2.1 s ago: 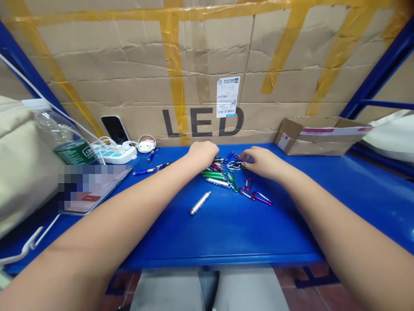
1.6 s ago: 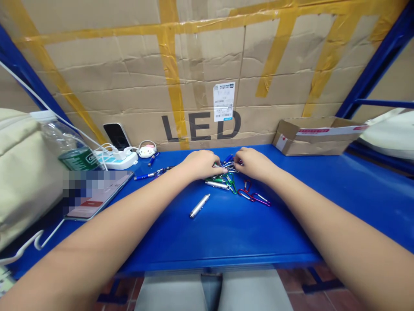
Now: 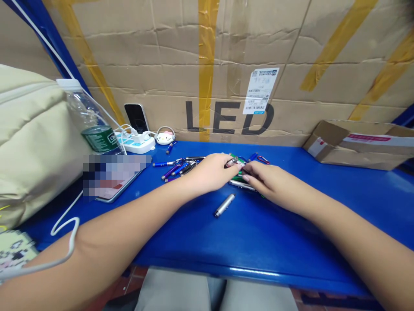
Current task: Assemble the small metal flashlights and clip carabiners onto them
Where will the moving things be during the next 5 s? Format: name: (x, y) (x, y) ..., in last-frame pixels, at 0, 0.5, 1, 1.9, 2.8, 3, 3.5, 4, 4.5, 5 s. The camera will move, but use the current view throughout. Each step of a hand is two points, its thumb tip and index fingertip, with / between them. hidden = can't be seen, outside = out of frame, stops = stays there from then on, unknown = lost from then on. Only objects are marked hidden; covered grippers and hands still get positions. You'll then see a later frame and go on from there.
black mini flashlight: (230, 162) hidden hidden hidden (232, 169) (223, 181) (211, 183) (208, 173) (207, 171) (206, 163)
black carabiner with silver end cap: hidden hidden hidden hidden hidden (236, 186) (222, 189) stops
left hand: (241, 165)/(229, 174) (243, 173)/(237, 178) (260, 176)/(244, 184) (219, 152)/(217, 160) (245, 177)/(235, 181) (233, 190)/(221, 192) (217, 192)/(210, 191) (214, 178)/(208, 183) (214, 174)/(208, 181) (217, 167)/(215, 172)
right hand: (243, 177)/(242, 177) (251, 172)/(255, 175) (250, 170)/(258, 177) (260, 159)/(264, 169) (250, 169)/(253, 176) (245, 185)/(246, 189) (229, 172)/(229, 174) (217, 169)/(219, 172) (221, 166)/(222, 171) (217, 160)/(216, 162)

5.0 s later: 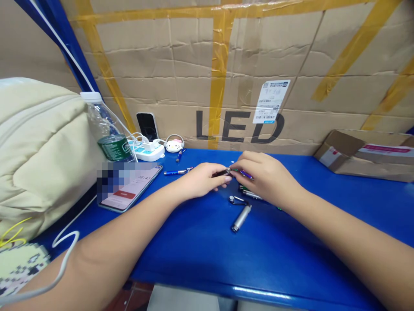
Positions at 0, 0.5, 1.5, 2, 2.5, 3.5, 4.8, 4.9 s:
black mini flashlight: (221, 173) (222, 171) (224, 170) (226, 173) (228, 177) (237, 180) (225, 170) (226, 170)
black carabiner with silver end cap: (237, 200) (237, 200) (242, 181) (244, 176) (243, 179) (245, 184) (242, 174) (241, 172)
left hand: (234, 178)/(231, 183) (235, 175)/(237, 176) (234, 175)/(237, 174) (236, 178)/(242, 175) (239, 183)/(242, 179) (239, 182)/(244, 179) (239, 172)/(240, 168) (239, 173)/(240, 170)
right hand: (234, 171)/(232, 172) (240, 173)/(234, 169) (240, 184)/(238, 181) (242, 179)/(243, 176) (247, 180)/(250, 181) (247, 180)/(251, 184) (249, 171)/(246, 175) (250, 175)/(244, 176)

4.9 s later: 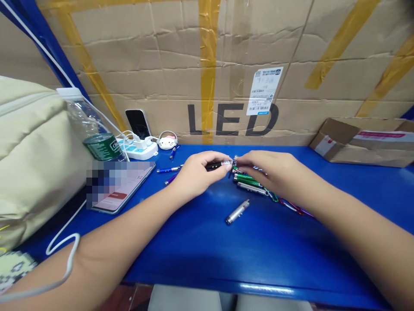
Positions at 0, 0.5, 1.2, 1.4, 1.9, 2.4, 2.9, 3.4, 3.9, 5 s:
black mini flashlight: (217, 164) (224, 171) (222, 169) (222, 168) (224, 175) (230, 173) (195, 154) (193, 157) hidden (191, 160)
black carabiner with silver end cap: (234, 166) (233, 176) (248, 178) (237, 167) (237, 175) (240, 174) (202, 156) (200, 156) hidden (198, 157)
purple mini flashlight: hidden hidden hidden hidden hidden hidden (204, 175) (204, 175) (211, 172) (232, 180)
purple carabiner with silver end cap: (312, 213) (312, 213) (312, 213) (312, 213) (312, 213) (312, 213) (312, 213) (312, 213) (312, 213) (295, 195)
left hand: (231, 167)/(232, 163) (231, 172)/(237, 168) (237, 181)/(243, 178) (232, 172)/(237, 168) (236, 179)/(240, 174) (237, 177)/(240, 170) (198, 155)/(201, 150) (193, 156)/(196, 155) (207, 175)/(207, 175) (238, 193)/(236, 187)
right hand: (242, 168)/(236, 170) (246, 171)/(241, 177) (241, 181)/(247, 188) (239, 175)/(240, 175) (242, 178)/(245, 185) (238, 174)/(246, 188) (254, 157)/(253, 164) (256, 166)/(257, 170) (258, 171)/(258, 174) (292, 196)/(300, 195)

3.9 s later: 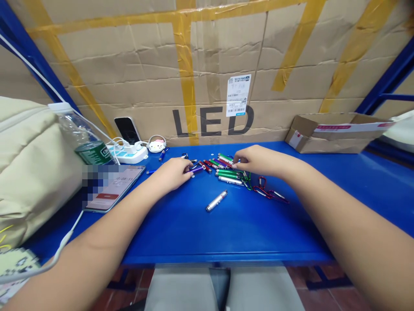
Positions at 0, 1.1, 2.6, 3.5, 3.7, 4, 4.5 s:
purple mini flashlight: (196, 170) (211, 174) (218, 192) (207, 172) (205, 168) (203, 169) hidden
purple carabiner with silver end cap: (279, 197) (265, 183) (230, 198) (222, 173) (222, 171) (221, 167) (220, 165)
left hand: (192, 173)/(192, 173) (214, 184)/(214, 180) (218, 190)/(230, 191) (216, 175)/(211, 179) (217, 170)/(207, 179) (213, 169)/(209, 175) (219, 174)/(211, 185)
right hand: (234, 165)/(236, 168) (261, 184)/(268, 182) (230, 198)/(207, 177) (217, 179)/(220, 180) (218, 180)/(222, 175) (221, 173)/(227, 172) (220, 171)/(225, 173)

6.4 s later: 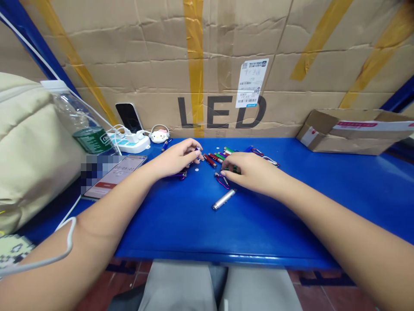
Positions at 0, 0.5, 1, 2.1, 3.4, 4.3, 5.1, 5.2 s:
purple mini flashlight: (196, 153) (192, 144) (192, 146) (193, 150) (203, 163) (213, 162) (212, 156) (211, 156)
purple carabiner with silver end cap: (222, 181) (222, 181) (222, 181) (222, 181) (218, 164) (228, 164) (217, 156) (217, 152)
left hand: (202, 153)/(203, 151) (199, 148)/(197, 144) (198, 151)/(198, 147) (199, 157)/(201, 151) (207, 169)/(214, 166) (212, 162)/(219, 160) (209, 158)/(216, 155) (209, 157)/(215, 154)
right hand: (223, 172)/(224, 172) (206, 159)/(207, 159) (204, 150)/(203, 147) (204, 157)/(202, 153) (220, 166)/(218, 167) (215, 157)/(220, 155) (210, 155)/(220, 161) (210, 151)/(220, 160)

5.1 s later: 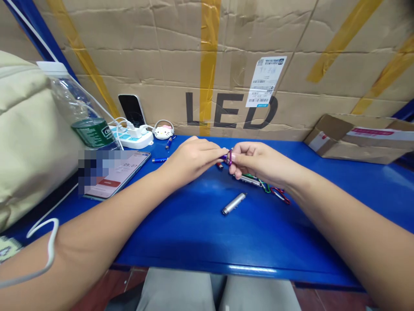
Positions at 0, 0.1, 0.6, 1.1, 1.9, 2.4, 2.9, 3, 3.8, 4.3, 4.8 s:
purple mini flashlight: (224, 157) (223, 157) (213, 156) (223, 154) (224, 158) (215, 154) (222, 156) (222, 157) (213, 156) (226, 156) (213, 154)
purple carabiner with silver end cap: (230, 157) (231, 153) (228, 150) (230, 147) (229, 155) (228, 159) (229, 159) (232, 156) (231, 155) (238, 143) (229, 154)
right hand: (224, 156)/(233, 163) (225, 152)/(233, 161) (230, 158)/(233, 166) (230, 153)/(230, 168) (227, 154)/(232, 169) (232, 156)/(237, 165) (226, 153)/(231, 169) (225, 151)/(230, 169) (230, 152)/(238, 171) (233, 152)/(243, 169) (230, 159)/(232, 166)

